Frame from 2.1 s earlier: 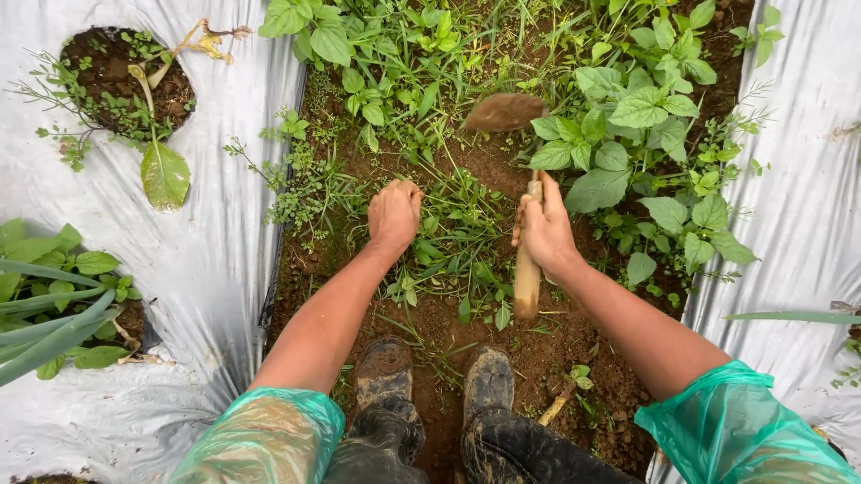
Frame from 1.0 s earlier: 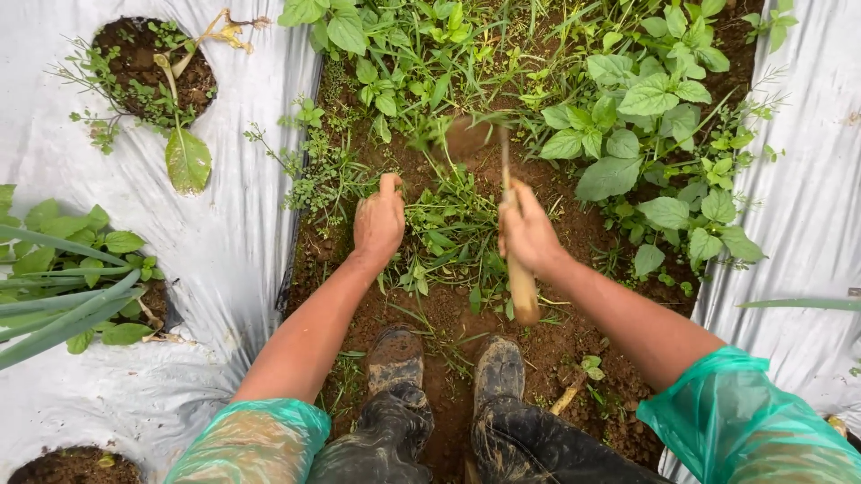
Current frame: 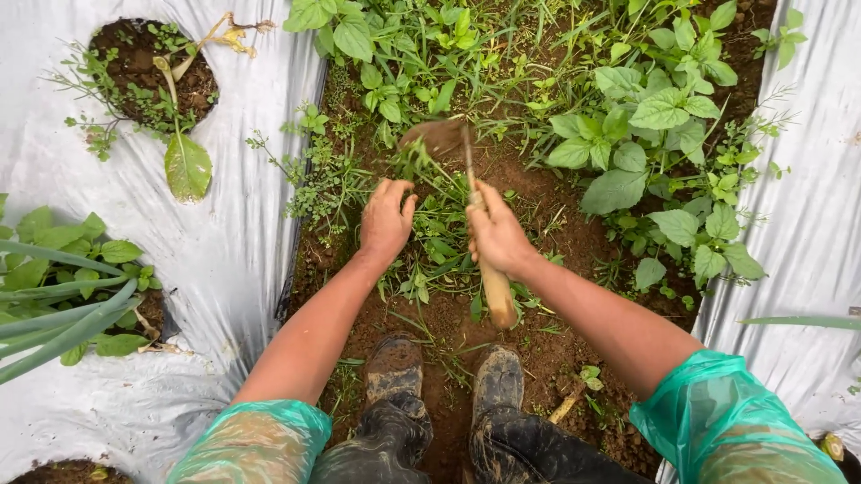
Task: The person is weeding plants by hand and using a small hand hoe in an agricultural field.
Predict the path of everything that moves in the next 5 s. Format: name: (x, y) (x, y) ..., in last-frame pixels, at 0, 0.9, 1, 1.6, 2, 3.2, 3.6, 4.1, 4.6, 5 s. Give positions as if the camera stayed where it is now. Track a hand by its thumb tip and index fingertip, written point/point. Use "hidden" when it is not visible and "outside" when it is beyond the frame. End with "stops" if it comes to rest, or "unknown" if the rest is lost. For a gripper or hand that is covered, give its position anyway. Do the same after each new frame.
hand hoe with wooden handle: (476, 199) (473, 211) (467, 221) (460, 205) (460, 232) (464, 200) (456, 219) (455, 221) (471, 213) (492, 247)
pile of cut weeds: (439, 237) (440, 243) (440, 243) (440, 243) (443, 251) (435, 252) (432, 250) (430, 251) (436, 251) (444, 259)
left hand: (414, 199)/(411, 186) (416, 230)/(407, 213) (419, 236)/(410, 219) (417, 246)/(412, 228) (409, 240)/(407, 231) (388, 251)/(388, 250) (391, 256)/(386, 256) (383, 251)/(378, 248) (370, 243)/(370, 241) (375, 245)/(372, 250)
right hand: (475, 207)/(475, 187) (476, 219)/(476, 194) (468, 232)/(466, 206) (464, 220)/(458, 195) (465, 247)/(457, 219) (464, 212)/(460, 186) (460, 233)/(450, 206) (461, 235)/(452, 208) (473, 229)/(466, 202) (492, 259)/(480, 237)

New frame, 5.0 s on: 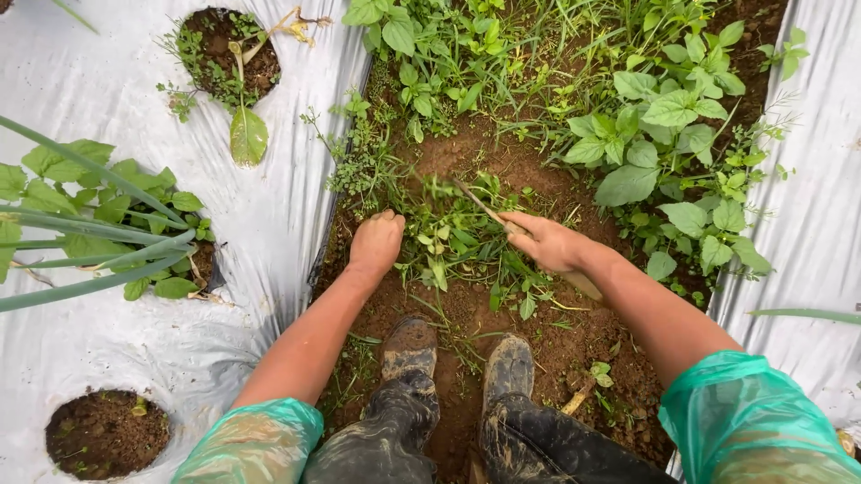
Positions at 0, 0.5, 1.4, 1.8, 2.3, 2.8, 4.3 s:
hand hoe with wooden handle: (511, 227) (484, 202) (542, 243) (510, 226) (470, 220) (465, 245) (485, 277)
pile of cut weeds: (465, 239) (461, 228) (485, 240) (479, 232) (471, 226) (468, 223) (499, 215)
left hand: (399, 230)/(395, 235) (451, 261)/(452, 252) (419, 233)/(424, 234) (386, 223)/(397, 211) (368, 217)/(378, 211) (364, 217)/(377, 210) (388, 221)/(395, 214)
right hand: (512, 237)/(500, 219) (486, 211)/(480, 190) (542, 250)/(532, 235) (516, 237)/(506, 218) (476, 230)/(472, 216) (470, 249)/(463, 235) (491, 284)/(476, 272)

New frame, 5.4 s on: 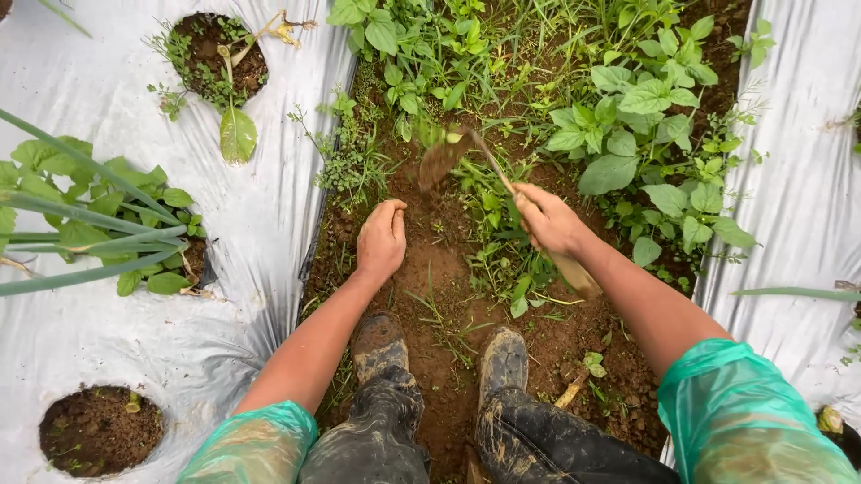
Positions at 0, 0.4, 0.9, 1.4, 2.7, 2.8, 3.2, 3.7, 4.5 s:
hand hoe with wooden handle: (518, 198) (497, 197) (517, 147) (522, 212) (537, 188) (535, 189) (571, 268) (548, 226) (574, 251)
pile of cut weeds: (503, 229) (501, 221) (491, 212) (489, 231) (489, 223) (489, 223) (511, 257) (501, 242) (512, 249)
left hand: (395, 210)/(405, 206) (397, 201)/(405, 194) (397, 200)/(403, 189) (404, 202)/(406, 184) (434, 245)/(438, 235) (435, 245)/(438, 236) (453, 252)/(454, 248) (446, 252)/(450, 247) (457, 244)/(457, 237)
right hand: (524, 200)/(513, 192) (503, 199)/(497, 193) (516, 154)/(513, 143) (528, 215)/(519, 206) (539, 193)/(533, 185) (538, 194)/(533, 187) (575, 271)/(561, 258) (556, 229)/(546, 221) (579, 251)/(568, 244)

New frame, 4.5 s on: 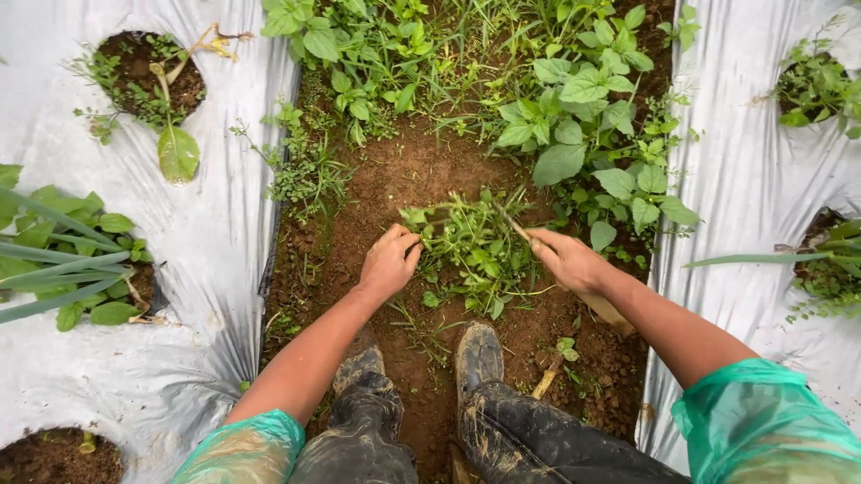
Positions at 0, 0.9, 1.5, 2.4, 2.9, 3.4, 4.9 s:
hand hoe with wooden handle: (533, 243) (528, 260) (502, 284) (548, 257) (558, 279) (525, 282) (525, 259)
left hand: (419, 247)/(419, 240) (428, 244)/(434, 232) (417, 249)/(421, 236) (415, 253)/(420, 240) (416, 254)/(421, 240) (417, 257)/(422, 243) (445, 257)/(444, 243)
right hand: (537, 243)/(527, 237) (537, 260)/(530, 252) (510, 286)/(504, 276) (545, 264)/(544, 254) (552, 285)/(550, 275) (523, 292)/(521, 280) (531, 266)/(528, 247)

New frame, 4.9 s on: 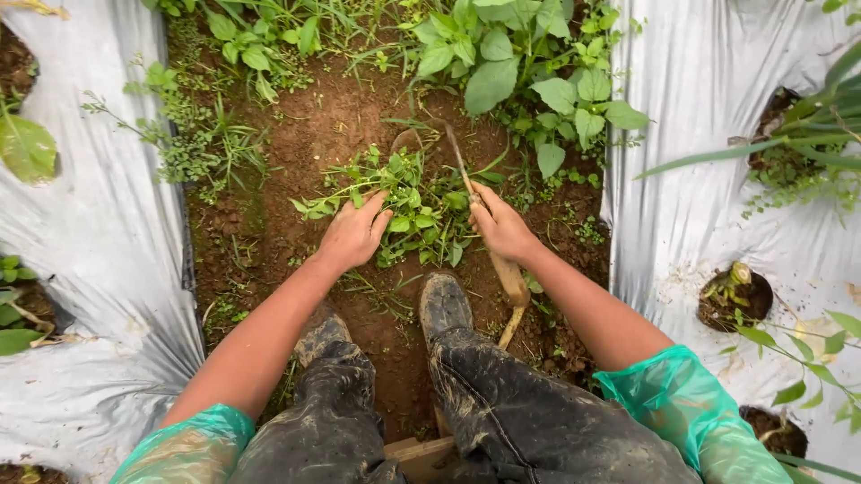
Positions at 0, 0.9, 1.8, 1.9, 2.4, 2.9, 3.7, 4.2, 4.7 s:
small knife with yellowish handle: (513, 324) (507, 333) (368, 152) (310, 125) outside outside outside outside outside
pile of cut weeds: (406, 207) (381, 205) stops
left hand: (386, 212)/(386, 197) (378, 209)/(375, 190) (323, 169)/(330, 153) (305, 153)/(312, 140) (164, 214)/(180, 205) (62, 282)/(99, 265) (58, 331)/(61, 309) outside outside
right hand: (477, 206)/(473, 186) (513, 316)/(503, 312) (402, 167)/(384, 156) (364, 149)/(342, 136) (115, 179)/(87, 173) (78, 278)/(70, 239) (45, 269)/(66, 230) (68, 194)/(100, 177) (75, 237)/(119, 205)

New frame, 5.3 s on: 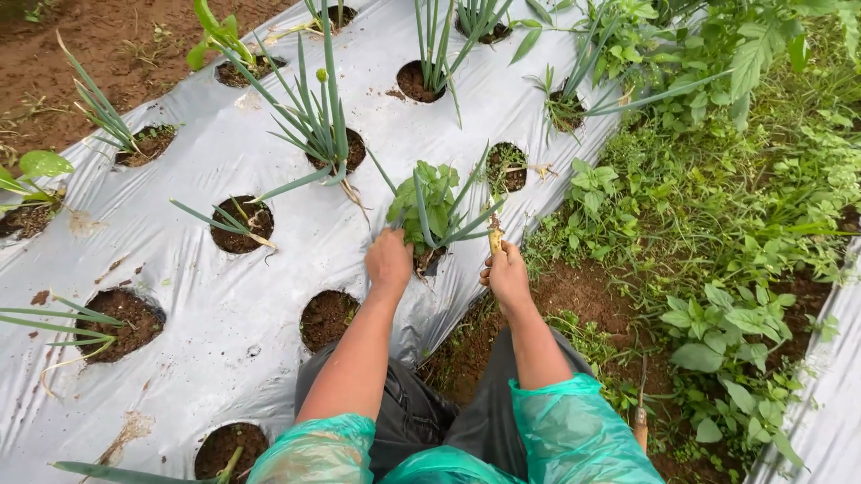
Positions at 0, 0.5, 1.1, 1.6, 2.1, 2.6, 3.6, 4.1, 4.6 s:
small knife with yellowish handle: (495, 234) (467, 235) (464, 237) (463, 239) (462, 241) (463, 240) (465, 232) (458, 232) (468, 229)
left hand: (411, 246)/(406, 239) (409, 245)/(405, 245) (412, 240)/(403, 240) (415, 245)/(407, 240) (410, 235)/(401, 234) (394, 223)/(384, 213) (407, 233)/(398, 225) stops
right hand: (501, 252)/(501, 244) (472, 255)/(470, 246) (467, 259)/(467, 247) (465, 259)/(466, 248) (464, 260)/(466, 248) (467, 259)/(467, 246) (450, 256)/(454, 242) (442, 241)/(442, 240) (446, 237)/(444, 249)

